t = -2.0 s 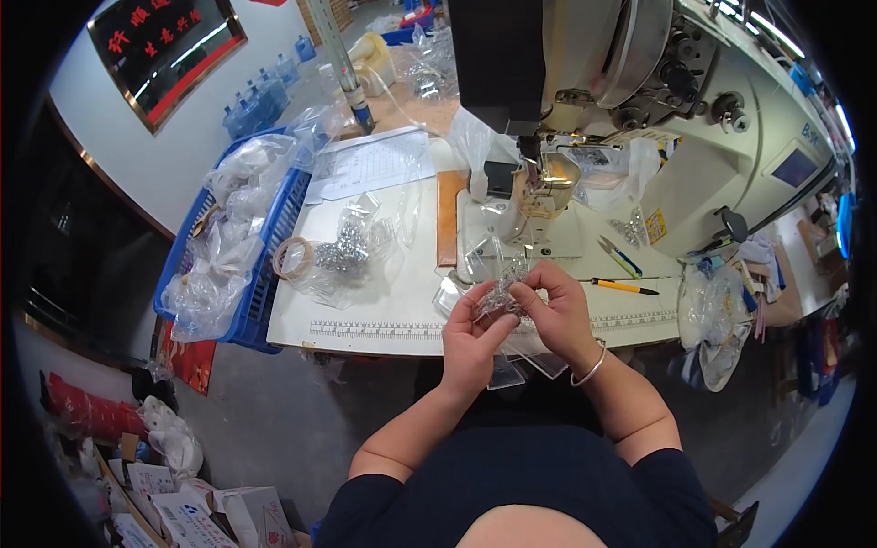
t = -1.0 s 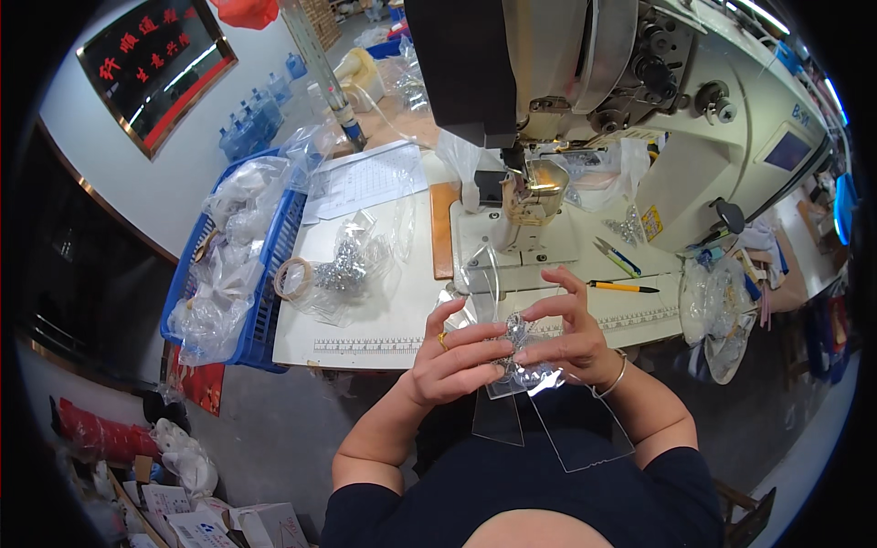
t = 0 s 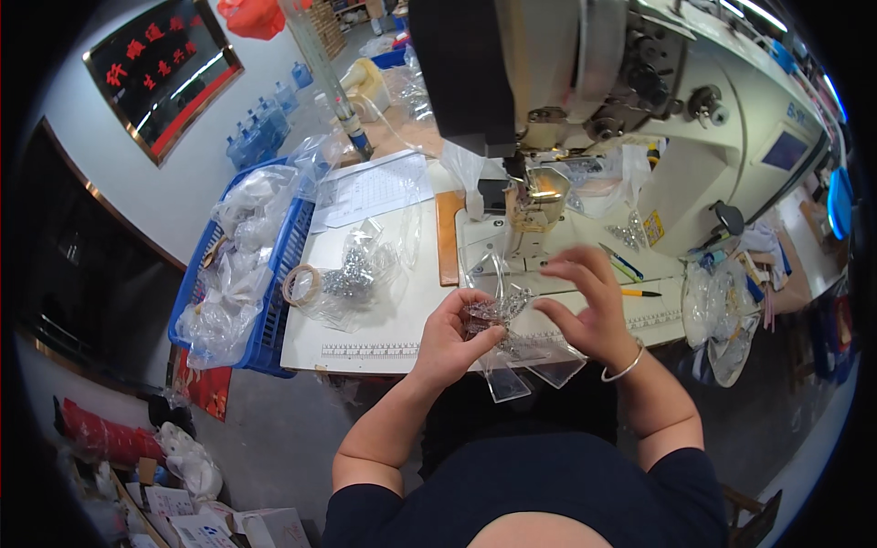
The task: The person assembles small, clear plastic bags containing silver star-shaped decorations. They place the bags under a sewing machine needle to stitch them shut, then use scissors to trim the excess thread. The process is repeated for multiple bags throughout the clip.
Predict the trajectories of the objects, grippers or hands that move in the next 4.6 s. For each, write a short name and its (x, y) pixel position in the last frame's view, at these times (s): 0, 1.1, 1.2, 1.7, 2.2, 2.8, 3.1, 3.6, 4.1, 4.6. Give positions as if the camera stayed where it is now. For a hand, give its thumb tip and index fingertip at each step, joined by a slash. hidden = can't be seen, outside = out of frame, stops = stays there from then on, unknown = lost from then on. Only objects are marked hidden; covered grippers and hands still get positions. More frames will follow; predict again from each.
silver butterfly decoration on clear plastic: (497, 314) (499, 323) (497, 320) (501, 318) (495, 325) (496, 305) (495, 303) (502, 301) (529, 306) (538, 301)
left hand: (502, 331)/(491, 301) (480, 347)/(496, 291) (487, 338)/(493, 292) (493, 326)/(495, 308) (486, 336)/(490, 318) (480, 325)/(493, 315) (486, 331)/(497, 324) (504, 325)/(511, 328) (448, 380)/(488, 276) (498, 337)/(506, 274)
right hand: (538, 304)/(546, 276) (522, 328)/(530, 317) (515, 327)/(521, 314) (520, 310)/(517, 318) (524, 329)/(517, 320) (512, 357)/(538, 304) (527, 368)/(509, 330) (526, 318)/(530, 311) (552, 309)/(559, 303) (554, 305)/(560, 301)

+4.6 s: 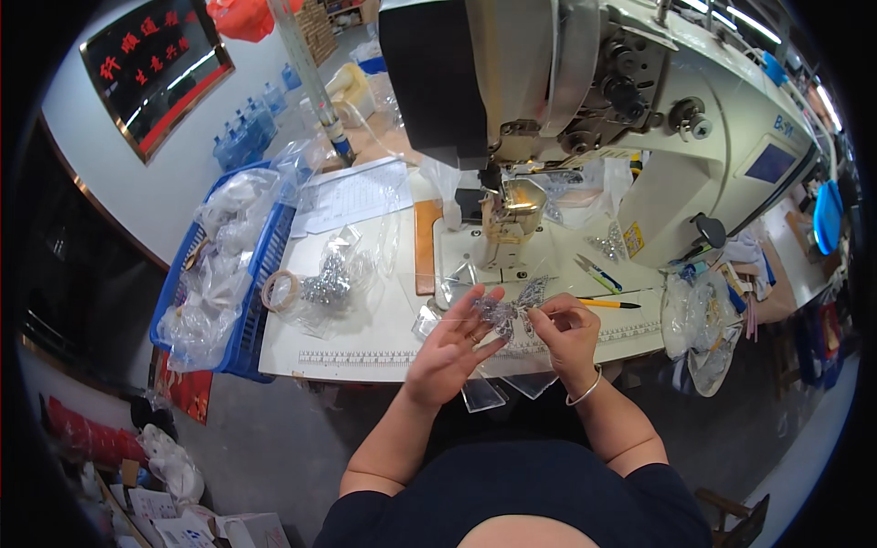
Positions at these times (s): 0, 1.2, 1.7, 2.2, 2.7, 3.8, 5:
silver butterfly decoration on clear plastic: (513, 312) (497, 325) (503, 297) (497, 304) (497, 295) (504, 237) (499, 216)
left hand: (471, 349)/(480, 285) (464, 326)/(460, 298) (497, 316)/(505, 268) (496, 323)/(509, 275) (485, 307)/(502, 266) (501, 229)/(495, 229) (478, 204)/(477, 204)
right hand: (529, 316)/(536, 313) (516, 325)/(520, 322) (524, 297)/(528, 295) (518, 307)/(522, 307) (518, 292)/(523, 290) (525, 227)/(530, 233) (520, 199)/(523, 203)

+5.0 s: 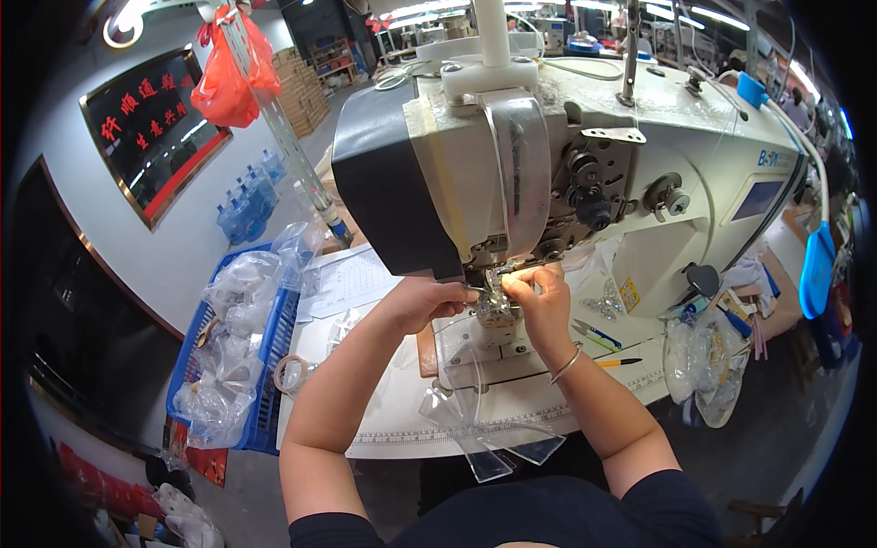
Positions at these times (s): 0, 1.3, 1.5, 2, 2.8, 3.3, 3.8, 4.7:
silver butterfly decoration on clear plastic: (492, 301) (489, 299) (493, 302) (490, 399) (483, 412) (483, 417) (497, 414) (484, 410)
green and blue thread snips: (598, 336) (598, 336) (598, 336) (598, 336) (583, 358) (509, 409) (555, 381) (533, 423)
left hand: (471, 292)/(470, 291) (467, 289)/(463, 278) (469, 297)/(465, 289) (482, 414)/(474, 398) (477, 425)/(467, 411) (479, 433)/(469, 416) (487, 440)/(506, 433) (477, 421)/(487, 427)
right hand: (510, 283)/(514, 285) (504, 284)/(510, 286) (506, 289)/(513, 290) (616, 377)/(613, 365) (588, 358)/(583, 336) (509, 416)/(507, 399) (526, 390)/(513, 385) (545, 430)/(548, 408)

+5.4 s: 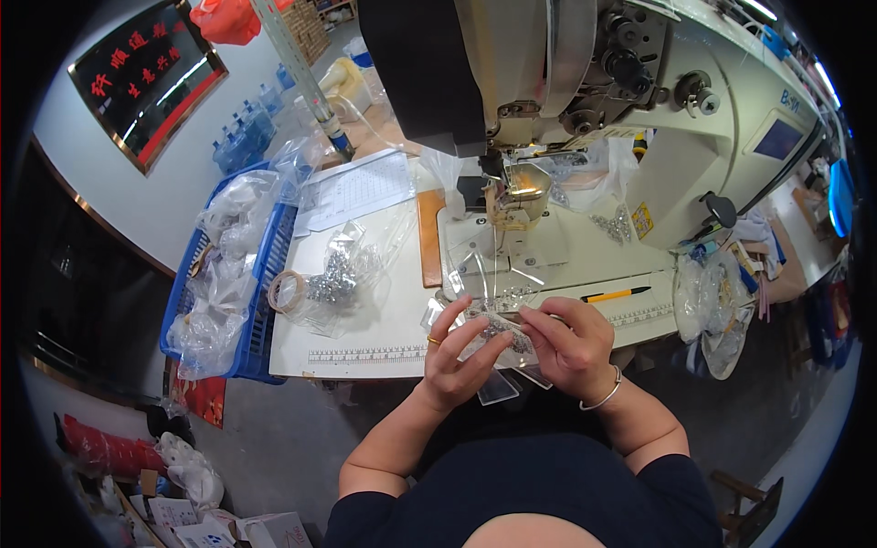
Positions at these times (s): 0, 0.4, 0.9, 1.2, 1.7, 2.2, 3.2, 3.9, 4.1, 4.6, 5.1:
silver butterfly decoration on clear plastic: (495, 319) (453, 302) (305, 297) (334, 280) hidden hidden hidden hidden hidden hidden hidden
silver butterfly decoration on clear plastic: (612, 223) (612, 223) (612, 223) (612, 223) (612, 223) (612, 227) (576, 300) (603, 288) (599, 282) hidden hidden
green and blue thread snips: (528, 322) (575, 305) (563, 321) (584, 323) (591, 301) (614, 283) stops
yellow and black pen: (615, 295) (615, 295) (615, 295) (615, 295) (615, 295) (612, 264) (620, 271) stops
left hand: (489, 340)/(507, 333) (461, 314)/(436, 282) (273, 297)/(269, 306) (321, 266)/(313, 277) (357, 288)/(332, 258) (391, 292)/(375, 269) (453, 339)/(435, 317) (446, 332)/(424, 313) (446, 331)/(429, 320) stops
right hand: (534, 327)/(530, 310) (558, 312)/(571, 285) (547, 317)/(549, 309) (570, 315)/(572, 309) (596, 306)/(598, 291) (617, 235)/(615, 219) (574, 316)/(599, 262) (611, 305)/(603, 292) (602, 303)/(610, 295) (501, 311)/(494, 296) (442, 316)/(452, 310)

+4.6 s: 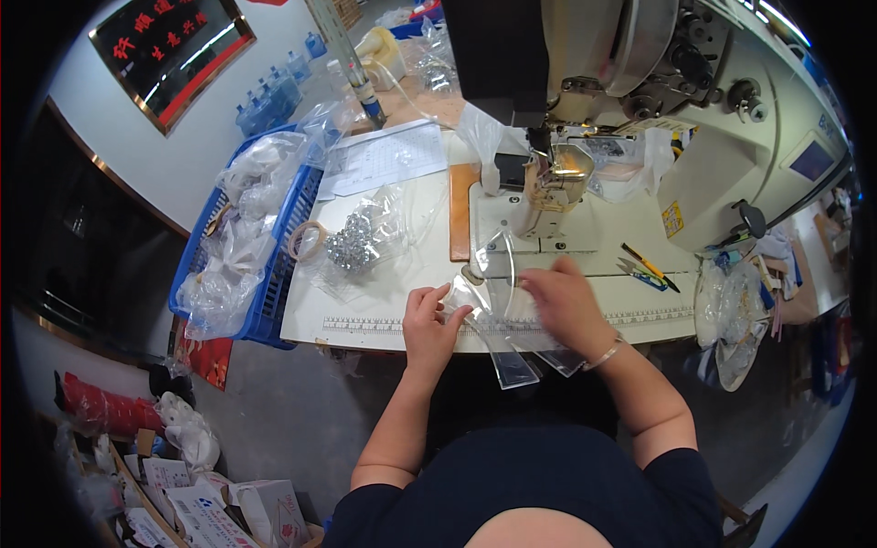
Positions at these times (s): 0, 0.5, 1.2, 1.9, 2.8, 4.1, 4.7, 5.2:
silver butterfly decoration on clear plastic: hidden hidden hidden hidden hidden (566, 311) (540, 300) (518, 290)
left hand: (465, 306)/(450, 291) (471, 307)/(456, 289) (461, 298)/(470, 290) (464, 299)/(470, 292) (457, 294)/(464, 292) (505, 322)/(518, 299) (518, 299)/(525, 298) (495, 307)/(501, 295)
right hand: (528, 292)/(523, 276) (467, 292)/(478, 287) (485, 290)/(473, 284) (491, 288)/(480, 288) (496, 303)/(476, 296) (541, 272)/(525, 252) (532, 265)/(528, 240) (531, 296)/(528, 289)

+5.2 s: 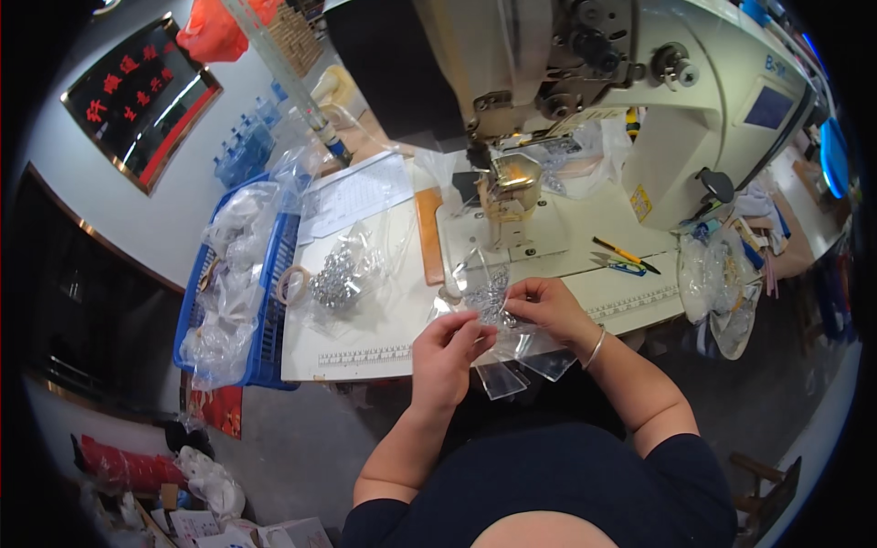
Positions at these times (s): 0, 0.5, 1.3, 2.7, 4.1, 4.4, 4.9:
silver butterfly decoration on clear plastic: (493, 303) (487, 321) (490, 320) (494, 321) (498, 325) (499, 327) (502, 333)
left hand: (471, 322)/(475, 310) (474, 326)/(470, 320) (476, 330)/(472, 324) (478, 326)/(473, 323) (491, 330)/(495, 323) (489, 332)/(492, 327) (496, 335)/(498, 333)
right hand: (508, 306)/(505, 300) (502, 322)/(496, 313) (505, 327)/(500, 315) (507, 328)/(506, 317) (502, 325)/(510, 324) (512, 318)/(515, 308) (528, 298)/(530, 282)

